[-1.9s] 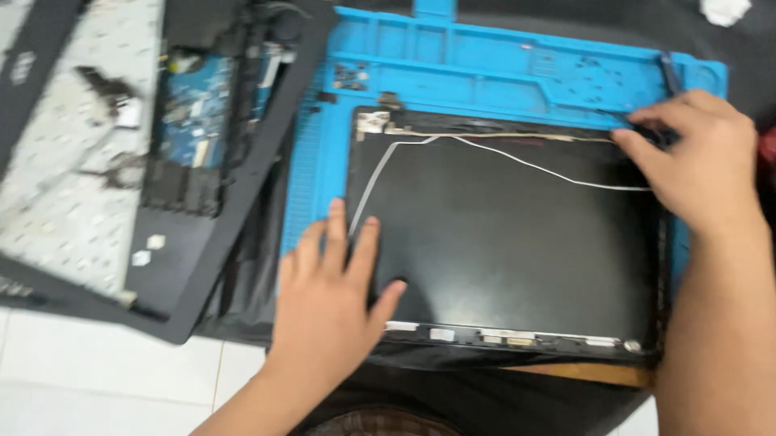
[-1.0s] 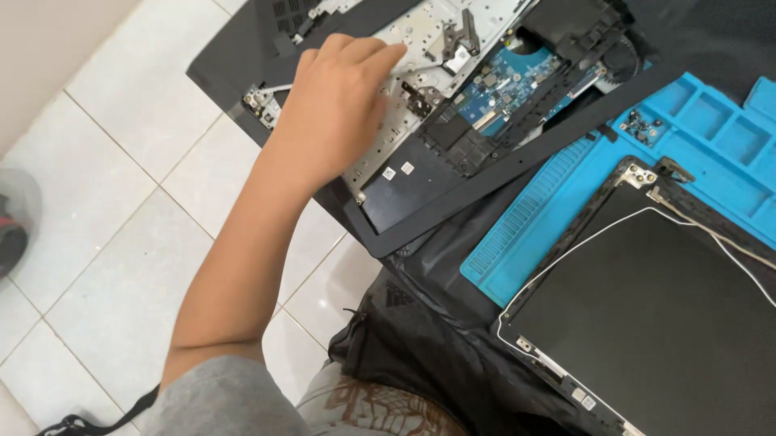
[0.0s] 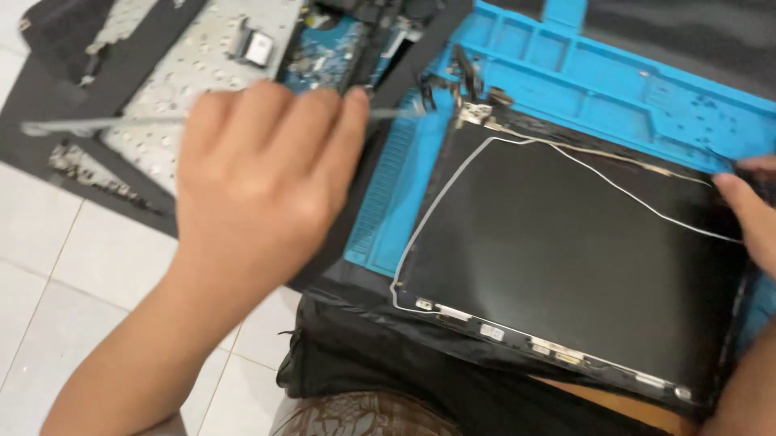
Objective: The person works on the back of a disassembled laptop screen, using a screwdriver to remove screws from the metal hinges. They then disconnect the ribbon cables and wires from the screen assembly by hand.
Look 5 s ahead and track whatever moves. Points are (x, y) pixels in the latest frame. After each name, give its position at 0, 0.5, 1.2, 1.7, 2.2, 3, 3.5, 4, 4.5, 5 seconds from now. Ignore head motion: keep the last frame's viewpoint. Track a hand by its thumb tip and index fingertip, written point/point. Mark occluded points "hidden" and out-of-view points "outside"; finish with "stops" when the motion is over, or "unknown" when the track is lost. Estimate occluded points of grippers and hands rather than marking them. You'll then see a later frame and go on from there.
metal hinge with long thin rail: (315, 115) (437, 146) (462, 182) (581, 233) (459, 183) (487, 65) (501, 71) (459, 149) (477, 195) (490, 197)
left hand: (339, 130)/(346, 98) (441, 198)/(441, 191) (494, 197)/(509, 171) (506, 255)/(562, 216) (514, 226)/(517, 212) (508, 73)/(531, 53) (517, 92)/(535, 72) (508, 127)/(523, 113) (478, 220)/(497, 187) (488, 235)/(513, 172)
right hand: (723, 184)/(737, 185) (747, 197)/(764, 181) (534, 192)/(523, 142) (747, 247)/(686, 194) (550, 266)/(550, 245) (503, 150)/(502, 131) (508, 137)/(512, 130) (532, 117)/(531, 111) (529, 130)/(520, 108) (528, 126)/(521, 113)

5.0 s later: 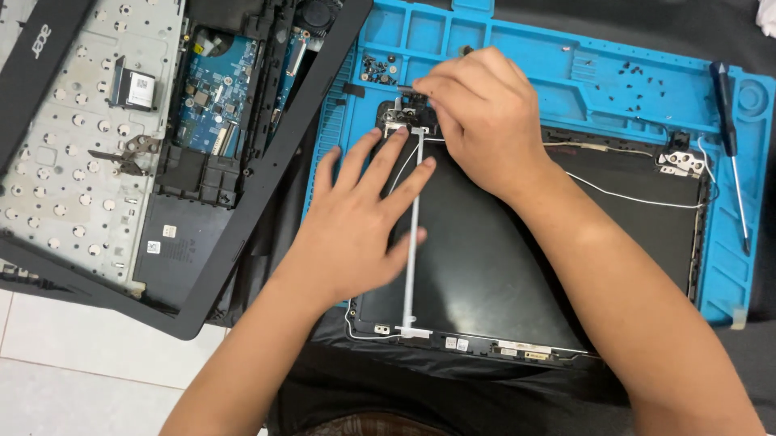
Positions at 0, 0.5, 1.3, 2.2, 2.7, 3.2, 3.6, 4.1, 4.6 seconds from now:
metal hinge with long thin rail: (417, 188) (414, 186) (473, 183) (759, 242) (731, 253) (722, 264) (722, 263) (716, 255) (730, 260)
long white antenna wire: (426, 140) (426, 140) (409, 138) (317, 122) (375, 118) stops
left hand: (418, 234)/(430, 162) (405, 243)/(422, 161) (387, 184)/(397, 151) (259, 195)/(258, 166) (590, 319)/(642, 237) (648, 256)/(688, 174) (652, 257)/(688, 176) (646, 254)/(694, 179) (660, 260)/(690, 185)
right hand: (439, 101)/(425, 91) (430, 100)/(425, 89) (464, 92)/(453, 71) outside (745, 166)/(773, 167) (755, 169)/(769, 176) (756, 166)/(762, 170) (715, 172)/(747, 161) (743, 176)/(756, 173)

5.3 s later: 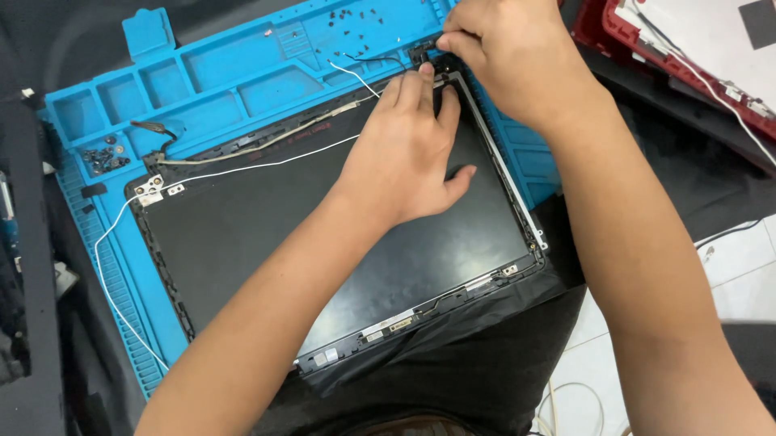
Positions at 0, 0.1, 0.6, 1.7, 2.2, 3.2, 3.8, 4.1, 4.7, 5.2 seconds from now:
metal hinge with long thin rail: (491, 133) (492, 133) (496, 140) (484, 164) (481, 163) (480, 160) (483, 166) (483, 162) (490, 165) (520, 126)
thin black antenna wire: (378, 59) (378, 59) (378, 59) hidden hidden hidden (384, 102) (385, 101) (398, 108) (401, 104)
left hand: (467, 170)/(438, 91) (468, 174)/(435, 91) (467, 177)/(443, 95) (406, 144)/(399, 87) (414, 146)/(406, 82) (393, 119)/(398, 88) (378, 109)/(372, 108) (373, 106)/(365, 109) (392, 115)/(394, 81) (393, 116)/(399, 94)
right hand: (449, 41)/(459, 42) (451, 44)/(460, 45) (451, 50)/(463, 48) (468, 98)/(437, 89) (468, 85)/(450, 85) (426, 32)/(415, 17) (465, 103)/(454, 98) (469, 105)/(466, 103) (450, 90)/(438, 57) (501, 21)/(473, 11)

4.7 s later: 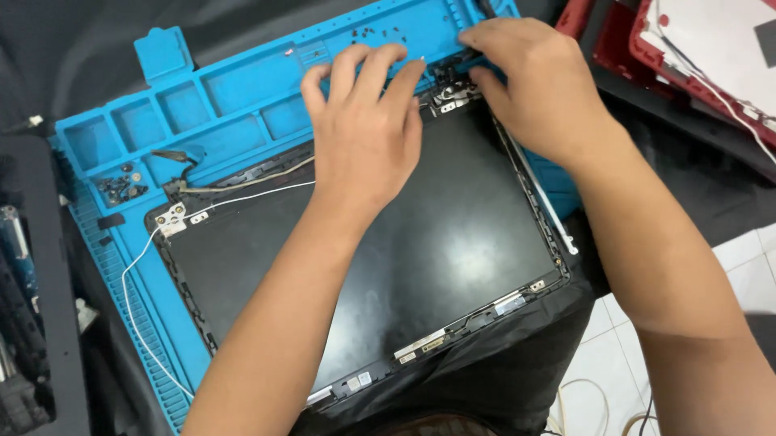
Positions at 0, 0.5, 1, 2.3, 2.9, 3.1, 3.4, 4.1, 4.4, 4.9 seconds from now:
metal hinge with long thin rail: (521, 155) (549, 114) (584, 177) stops
thin black antenna wire: (429, 97) (424, 95) (440, 85) (478, 42) (475, 66) (474, 65) (474, 62) (473, 54) (471, 53) (468, 49)
left hand: (413, 103)/(417, 65) (413, 103)/(421, 79) (413, 94)/(421, 87) (484, 190)/(491, 105) (492, 194)/(491, 114) (485, 185)/(484, 107) (484, 177)/(488, 100) (469, 192)/(479, 114) (471, 192)/(485, 111) (487, 196)/(487, 108)
right hand: (475, 74)/(467, 38) outside (482, 100)/(477, 87) (487, 76)/(479, 63) (487, 76)/(482, 58) (487, 67)/(478, 52) (481, 63)/(478, 52) (485, 70)/(473, 31) (489, 67)/(471, 27) (479, 76)/(486, 62)

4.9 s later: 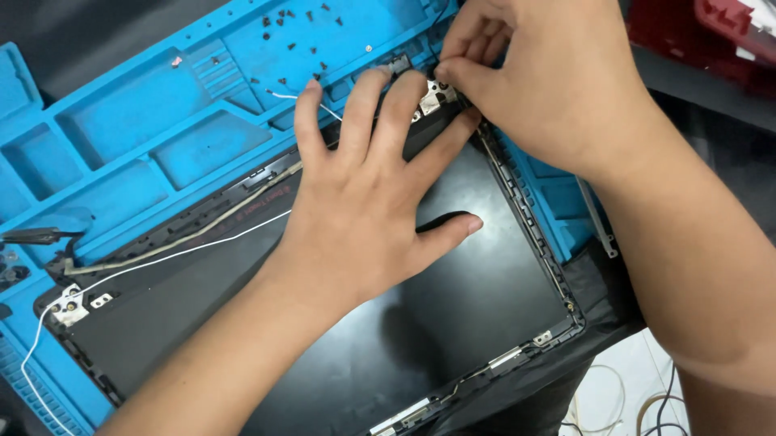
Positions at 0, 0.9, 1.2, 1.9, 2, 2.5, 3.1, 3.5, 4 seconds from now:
thin black antenna wire: (438, 36) (428, 59) (443, 59) (443, 64) (446, 60) (448, 68) (465, 6) outside (466, 4)
silver and gold foil tab with holes: (436, 94) (436, 94) (436, 94) (440, 104) (442, 101) (458, 116) (452, 94) (421, 100) (432, 114)
left hand: (473, 225)/(467, 117) (414, 156)/(399, 66) (414, 166)/(415, 82) (425, 180)/(425, 99) (425, 182)/(424, 103) (448, 197)/(448, 143) (476, 207)/(461, 164) (467, 214)/(464, 153) (467, 219)/(466, 150)
right hand: (455, 71)/(462, 53) (439, 73)/(430, 36) (454, 59)/(437, 30) (460, 66)/(459, 47) (466, 58)/(463, 44) (465, 67)/(459, 57) (454, 39)/(454, 29) (449, 46)/(448, 33) (452, 48)/(446, 39)

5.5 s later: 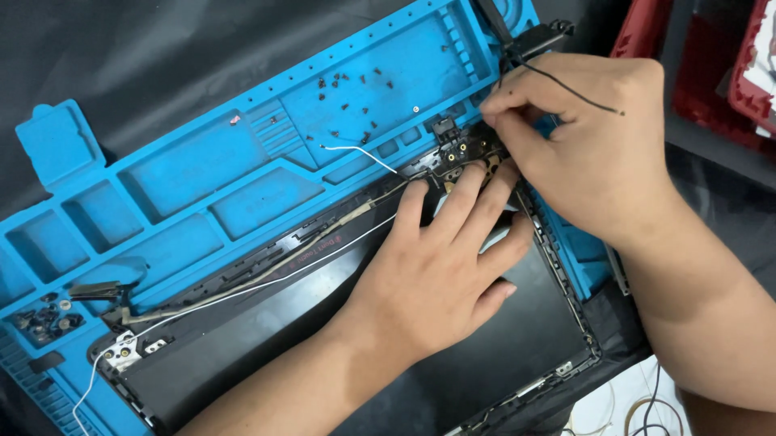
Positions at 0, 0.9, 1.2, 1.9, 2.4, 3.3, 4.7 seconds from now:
thin black antenna wire: (521, 67) (499, 74) (493, 89) (465, 150) (440, 162) (438, 147) (455, 167)
silver and gold foil tab with holes: (473, 173) (472, 173) (469, 173) (466, 184) (464, 187) (490, 182) (482, 174)
left hand: (506, 287)/(517, 217) (507, 289)/(516, 216) (508, 288)/(518, 217) (510, 283)/(510, 232) (501, 283)/(499, 242) (429, 158)/(426, 150) (425, 189)/(410, 193)
right hand: (504, 103)/(498, 102) (483, 113)/(479, 111) (483, 125)/(480, 116) (497, 140)/(472, 131) (468, 156)/(449, 149) (483, 169)/(500, 138) (498, 185)/(499, 150)

